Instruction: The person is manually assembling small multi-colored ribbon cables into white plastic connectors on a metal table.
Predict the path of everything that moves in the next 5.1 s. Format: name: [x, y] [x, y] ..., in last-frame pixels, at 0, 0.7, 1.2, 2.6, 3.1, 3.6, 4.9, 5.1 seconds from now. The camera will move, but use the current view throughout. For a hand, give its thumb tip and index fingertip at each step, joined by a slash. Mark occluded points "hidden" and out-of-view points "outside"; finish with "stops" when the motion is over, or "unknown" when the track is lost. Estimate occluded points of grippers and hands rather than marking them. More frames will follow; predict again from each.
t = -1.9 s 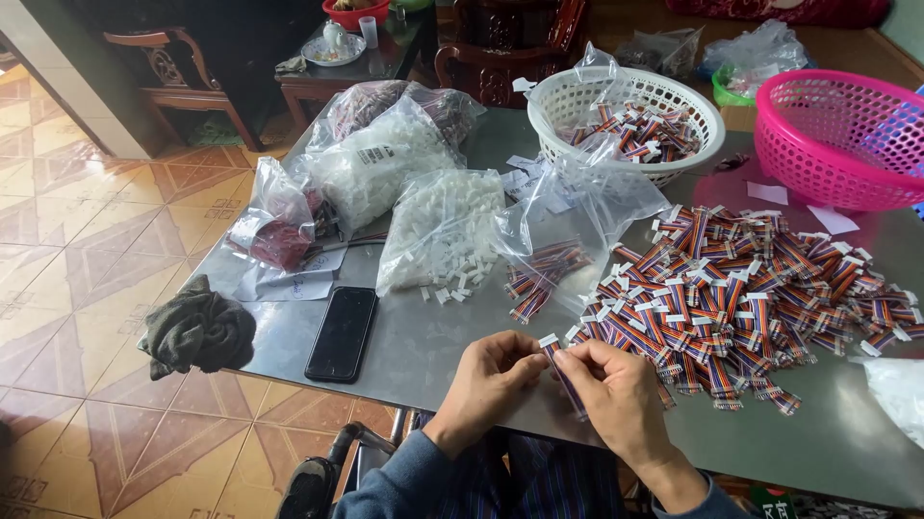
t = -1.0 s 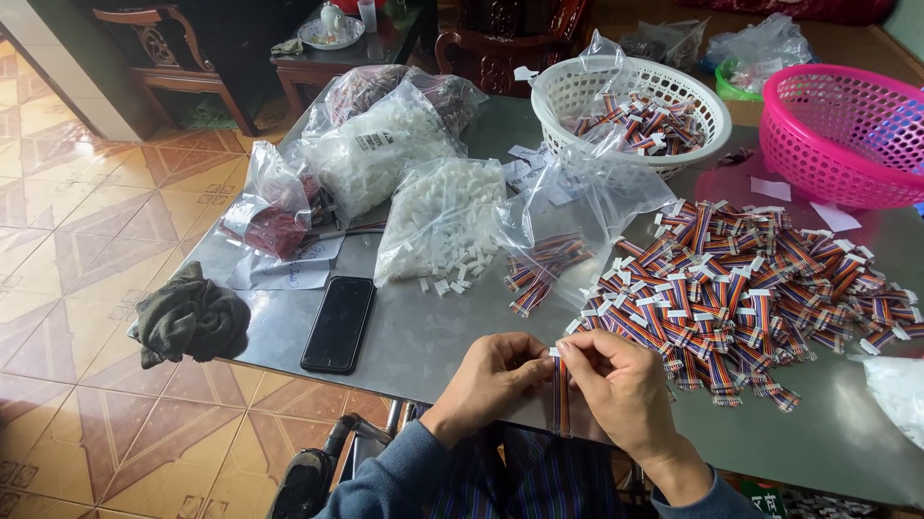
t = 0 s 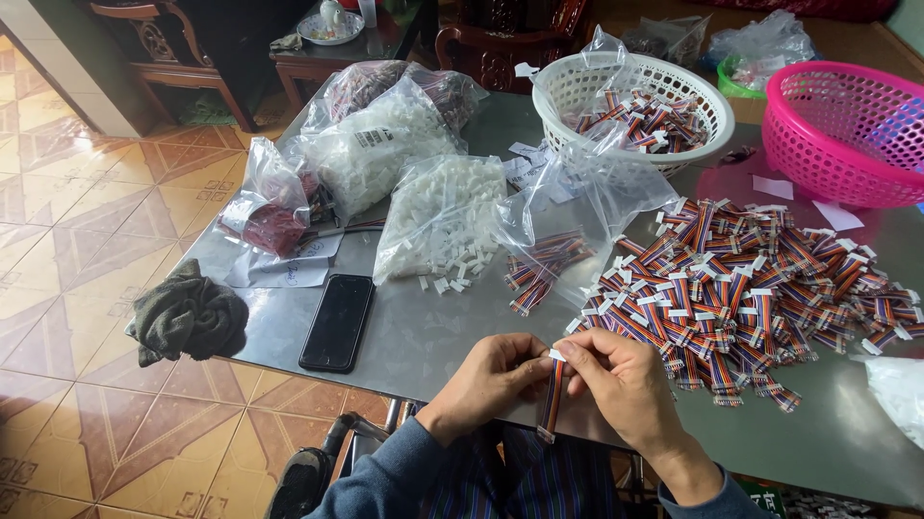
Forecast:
ribbon cable with white connector: [552, 395] [552, 377] [545, 363] hidden hidden hidden hidden hidden
multi-colored ribbon cable: hidden hidden hidden [577, 350] [564, 365] stops
left hand: [556, 358]/[548, 375] [544, 343]/[538, 357] [534, 337]/[536, 354] [565, 371]/[534, 358] [549, 377]/[552, 378] [553, 378]/[553, 396] [565, 371]/[567, 394] [558, 383]/[568, 395]
right hand: [562, 349]/[554, 355] [545, 367]/[546, 375] [530, 364]/[542, 385] [555, 354]/[558, 375] [563, 350]/[569, 381] [550, 364]/[558, 382] [551, 363]/[552, 379] [551, 363]/[559, 378]

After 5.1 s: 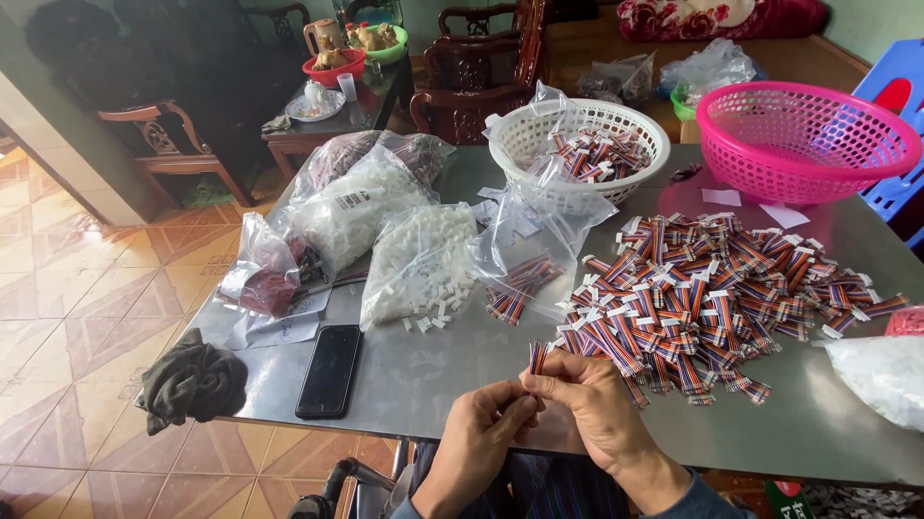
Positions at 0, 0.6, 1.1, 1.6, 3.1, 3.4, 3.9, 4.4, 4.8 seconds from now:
multi-colored ribbon cable: [534, 376] [527, 403] [531, 413] [546, 423] [548, 377] [547, 375] [548, 380] stops
white plastic connector: hidden hidden hidden hidden [506, 368] [520, 363] [521, 368] [522, 375] [527, 380]
left hand: [531, 399]/[543, 409] [533, 380]/[521, 385] [533, 383]/[523, 386] [542, 386]/[531, 395] [510, 371]/[498, 371] [515, 360]/[522, 354] [516, 364]/[525, 360] [521, 370]/[529, 365] [519, 380]/[526, 369]
right hand: [523, 380]/[532, 394] [514, 386]/[532, 405] [515, 396]/[529, 410] [526, 407]/[545, 415] [535, 376]/[538, 393] [537, 378]/[537, 389] [536, 380]/[535, 389] [535, 383]/[548, 405] [537, 383]/[542, 403]

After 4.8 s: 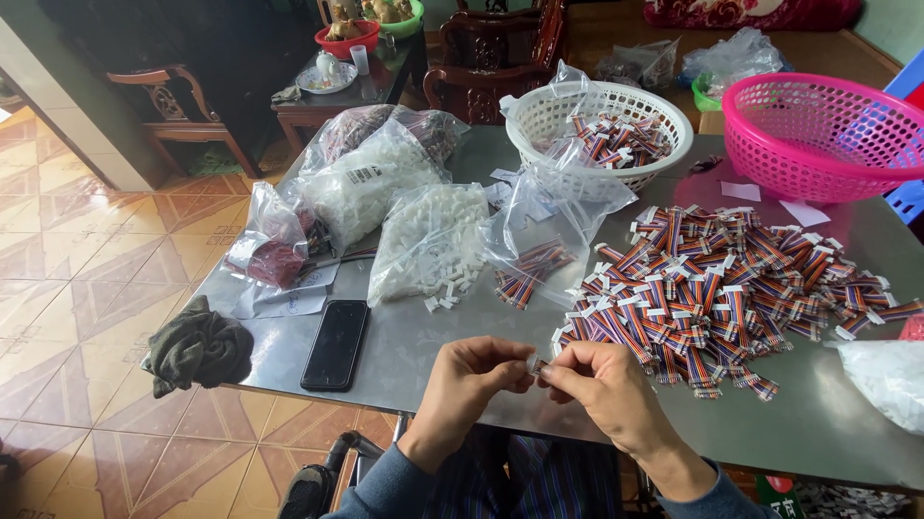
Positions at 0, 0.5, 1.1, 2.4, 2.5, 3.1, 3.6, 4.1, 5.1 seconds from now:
multi-colored ribbon cable: [553, 372] [552, 368] [551, 366] [551, 368] [550, 370] [550, 368] [535, 363] [534, 364] [551, 356]
white plastic connector: [533, 365] [530, 361] [530, 358] [531, 358] [530, 360] [520, 352] [524, 355] [523, 355] [543, 347]
left hand: [525, 364]/[533, 354] [525, 361]/[533, 355] [525, 357]/[533, 350] [526, 358]/[534, 351] [523, 359]/[533, 355] [513, 349]/[523, 347] [522, 348]/[523, 361] [516, 347]/[517, 368] [539, 345]/[532, 361]
right hand: [543, 368]/[546, 388] [545, 369]/[547, 384] [543, 363]/[536, 379] [540, 362]/[544, 368] [538, 367]/[540, 372] [525, 376]/[530, 358] [530, 364]/[525, 379] [529, 362]/[524, 378] [540, 361]/[539, 369]

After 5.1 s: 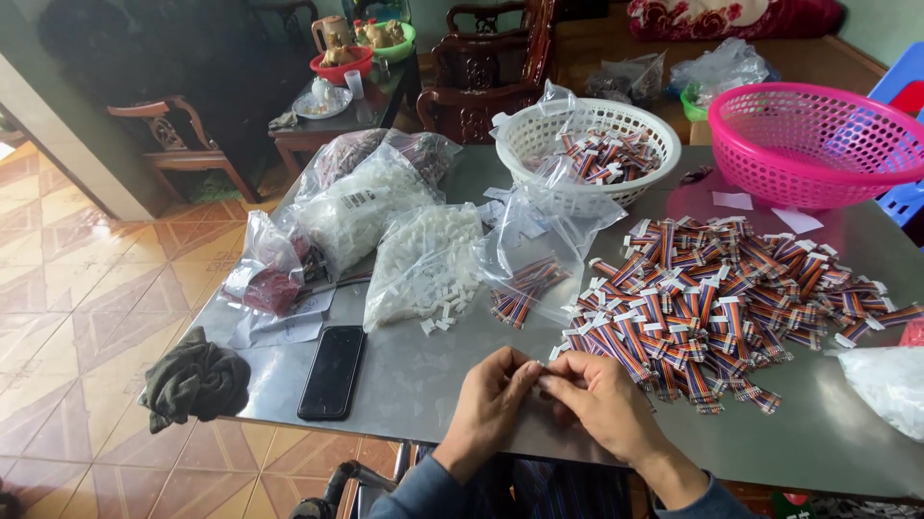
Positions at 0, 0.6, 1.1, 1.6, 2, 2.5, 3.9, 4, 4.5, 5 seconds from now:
multi-colored ribbon cable: [550, 375] [577, 362] [581, 364] hidden hidden hidden hidden hidden hidden hidden
multi-colored ribbon cable: hidden [517, 300] [514, 346] [543, 371] [540, 381] [543, 392] [547, 419] [549, 422] [554, 433] [542, 392]
left hand: [537, 365]/[531, 381] [504, 310]/[496, 317] [516, 370]/[489, 360] [541, 402]/[504, 388] [540, 406]/[505, 388] [536, 386]/[524, 372] [540, 380]/[534, 384] [541, 382]/[539, 390] [544, 392]/[535, 399] [531, 384]/[523, 393]
right hand: [539, 381]/[538, 389] [558, 376]/[556, 345] [544, 359]/[556, 342] [534, 386]/[534, 392] [527, 382]/[526, 397] [536, 379]/[533, 383] [526, 394]/[528, 409] [529, 399]/[532, 409] [528, 408]/[540, 421] [523, 396]/[522, 407]

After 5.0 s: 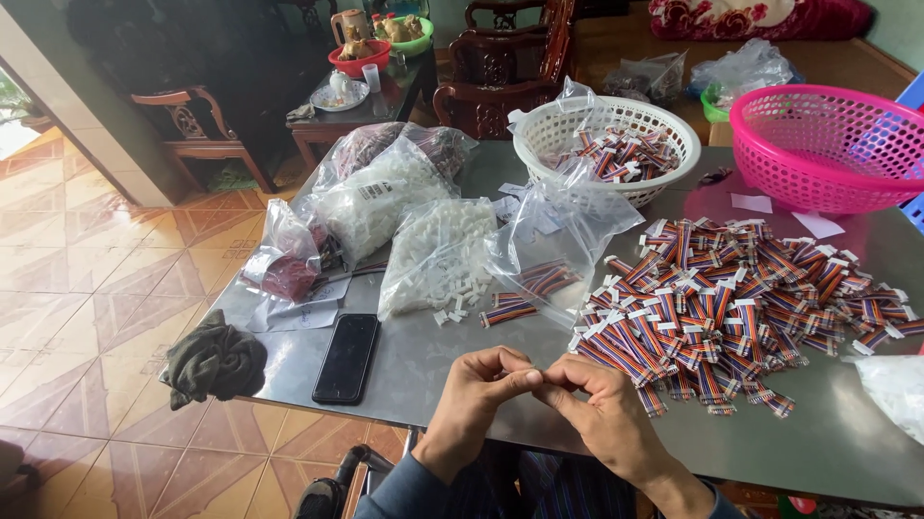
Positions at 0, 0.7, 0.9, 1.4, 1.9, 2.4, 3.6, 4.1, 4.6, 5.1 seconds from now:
multi-colored ribbon cable: [553, 385] [547, 373] [555, 367] [561, 367] [559, 370] [557, 373] [561, 380] stops
left hand: [543, 376]/[535, 385] [535, 367]/[524, 386] [532, 374]/[529, 355] [458, 327]/[457, 322] [535, 365]/[531, 357] [527, 356]/[535, 354] [532, 363]/[544, 361] [534, 362]/[545, 362] [537, 361]/[548, 361] [537, 374]/[547, 364]
right hand: [534, 388]/[532, 399] [537, 376]/[533, 389] [551, 370]/[547, 378] [555, 366]/[552, 380] [552, 372]/[546, 383] [549, 377]/[544, 381] [550, 376]/[551, 397] [553, 379]/[556, 395] stops

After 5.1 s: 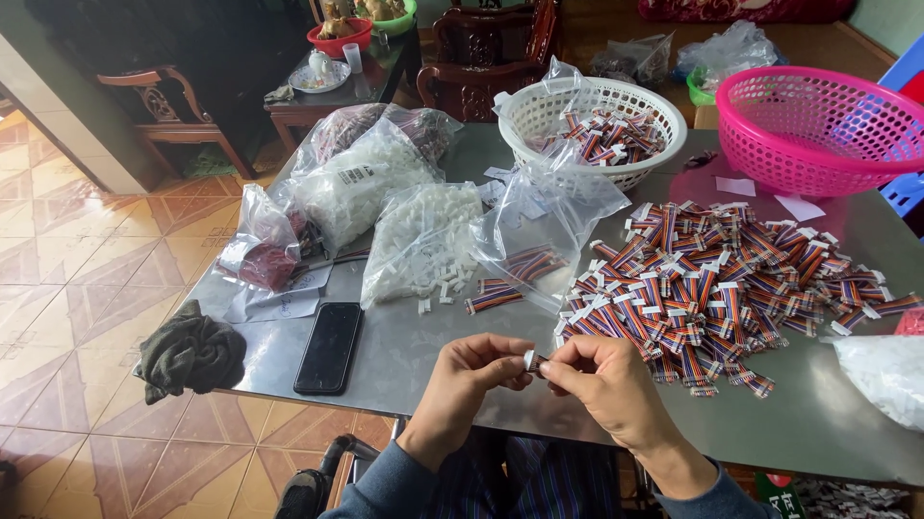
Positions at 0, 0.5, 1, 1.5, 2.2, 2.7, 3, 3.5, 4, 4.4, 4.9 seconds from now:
multi-colored ribbon cable: [550, 368] [551, 365] [549, 368] [547, 367] [545, 365] [543, 366] [544, 364] [539, 360] [541, 362] [539, 357] [524, 358]
left hand: [524, 361]/[533, 350] [525, 359]/[529, 351] [525, 363]/[530, 354] [522, 360]/[528, 352] [520, 359]/[528, 352] [520, 360]/[529, 351] [521, 358]/[528, 352] [516, 355]/[525, 347] [517, 355]/[525, 349] [512, 343]/[522, 338] [516, 343]/[517, 364]
right hand: [541, 366]/[549, 384] [540, 366]/[541, 379] [538, 365]/[544, 381] [535, 373]/[546, 383] [532, 368]/[540, 377] [533, 365]/[534, 374] [531, 371]/[536, 383] [533, 365]/[541, 367] [534, 367]/[550, 387] [534, 361]/[540, 382] [519, 358]/[519, 375]

